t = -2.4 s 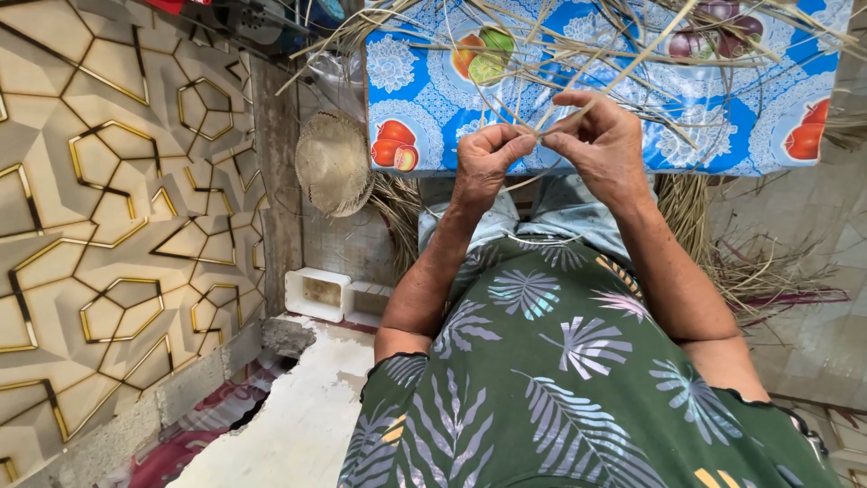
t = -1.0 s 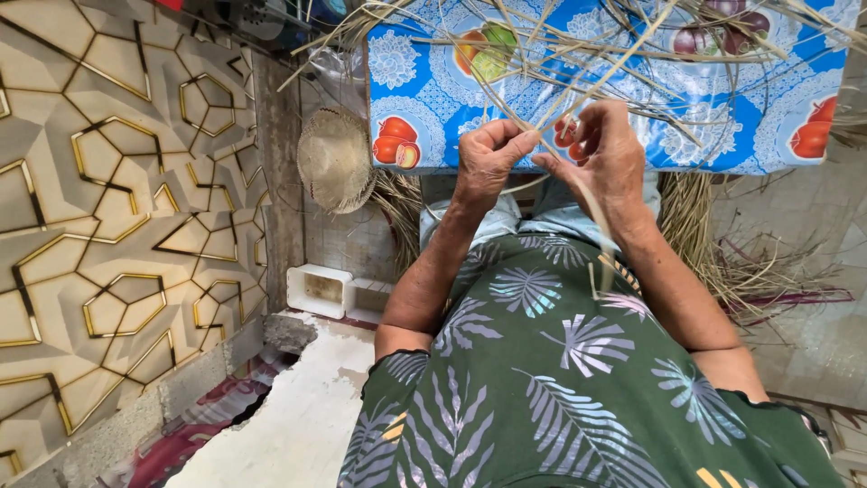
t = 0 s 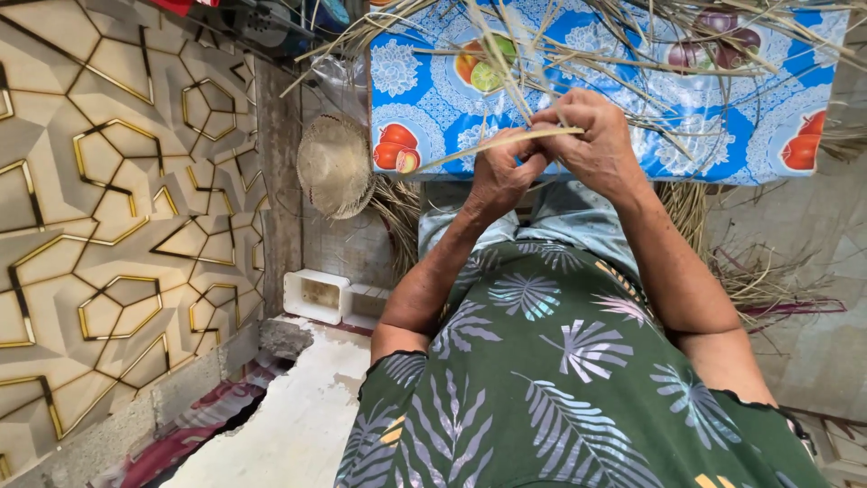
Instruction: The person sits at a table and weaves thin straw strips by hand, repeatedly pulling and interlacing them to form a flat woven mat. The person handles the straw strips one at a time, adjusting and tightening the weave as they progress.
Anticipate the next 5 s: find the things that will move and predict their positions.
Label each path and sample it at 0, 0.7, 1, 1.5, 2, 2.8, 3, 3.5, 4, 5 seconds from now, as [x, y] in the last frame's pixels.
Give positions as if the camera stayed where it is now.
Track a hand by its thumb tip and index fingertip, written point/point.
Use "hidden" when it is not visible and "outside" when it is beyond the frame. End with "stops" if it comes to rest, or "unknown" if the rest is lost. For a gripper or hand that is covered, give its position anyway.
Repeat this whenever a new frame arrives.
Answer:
bunch of interlaced straw strips: [535, 130] [543, 132] [543, 128] [549, 124] [556, 118] [555, 120] [551, 121] [555, 116] [566, 123] [593, 149]
left hand: [551, 152]/[545, 157] [546, 129]/[542, 134] [545, 120]/[545, 120] [551, 117]/[551, 118] [552, 118]/[548, 122] [563, 115]/[565, 121] [559, 127]/[560, 123] [564, 120]/[556, 131] [562, 122]/[556, 125] [582, 168]/[584, 161]
right hand: [535, 127]/[535, 127] [527, 138]/[534, 147] [526, 129]/[531, 145] [541, 134]/[541, 133] [565, 130]/[585, 84] [536, 154]/[538, 145] [541, 141]/[540, 141] [531, 155]/[530, 137] [573, 81]/[585, 85] [703, 38]/[662, 87]

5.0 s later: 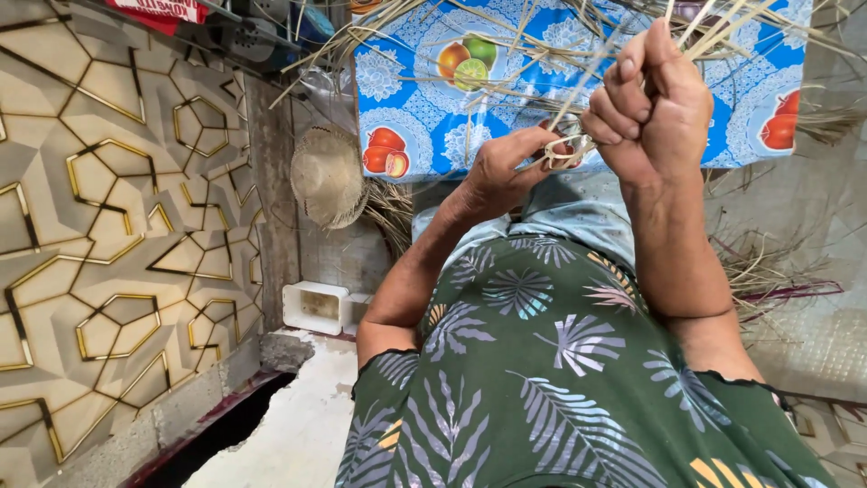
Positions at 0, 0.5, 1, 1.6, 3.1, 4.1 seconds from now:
bunch of interlaced straw strips: [569, 140] [568, 143] [554, 157] [529, 164] [537, 151] [529, 155]
left hand: [562, 159]/[563, 153] [534, 170]/[544, 165] [524, 155]/[516, 157] [515, 165]/[521, 155] [529, 171]/[528, 142] [515, 169]/[510, 157]

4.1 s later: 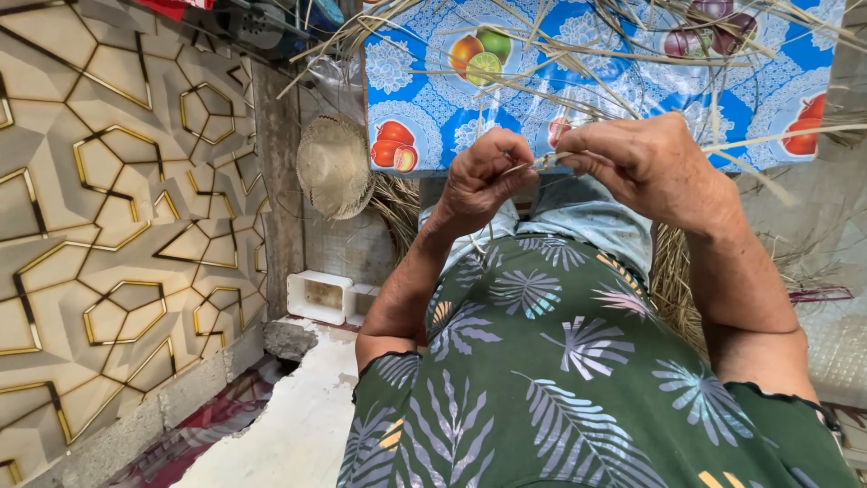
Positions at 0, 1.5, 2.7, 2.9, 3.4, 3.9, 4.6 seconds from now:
left hand: [532, 174]/[528, 161] [539, 179]/[548, 169] [539, 174]/[553, 181] [541, 175]/[552, 174] [541, 176]/[551, 179] [543, 176]/[550, 162] [546, 178]/[541, 179]
right hand: [568, 164]/[562, 144] [567, 163]/[572, 160] [572, 173]/[553, 140] [561, 161]/[561, 161] [565, 169]/[597, 177] [564, 176]/[577, 187] [567, 175]/[606, 186]

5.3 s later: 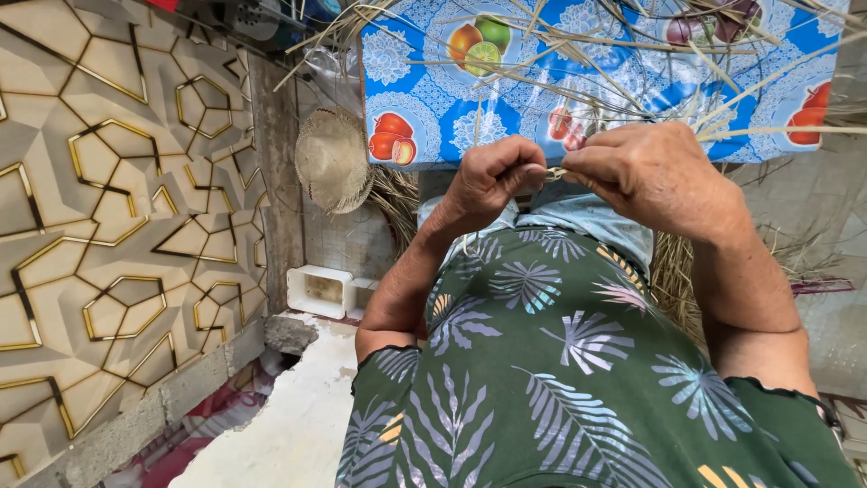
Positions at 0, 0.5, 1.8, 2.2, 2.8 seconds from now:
bunch of interlaced straw strips: [555, 174] [558, 170] [559, 162] [550, 160] [562, 155]
left hand: [540, 172]/[540, 173] [559, 189]/[568, 146] [545, 166]/[554, 185] [543, 163]/[539, 187] [548, 161]/[553, 170]
right hand: [568, 172]/[565, 165] [569, 162]/[584, 173] [573, 157]/[567, 152] [562, 163]/[552, 157] [581, 157]/[564, 135]

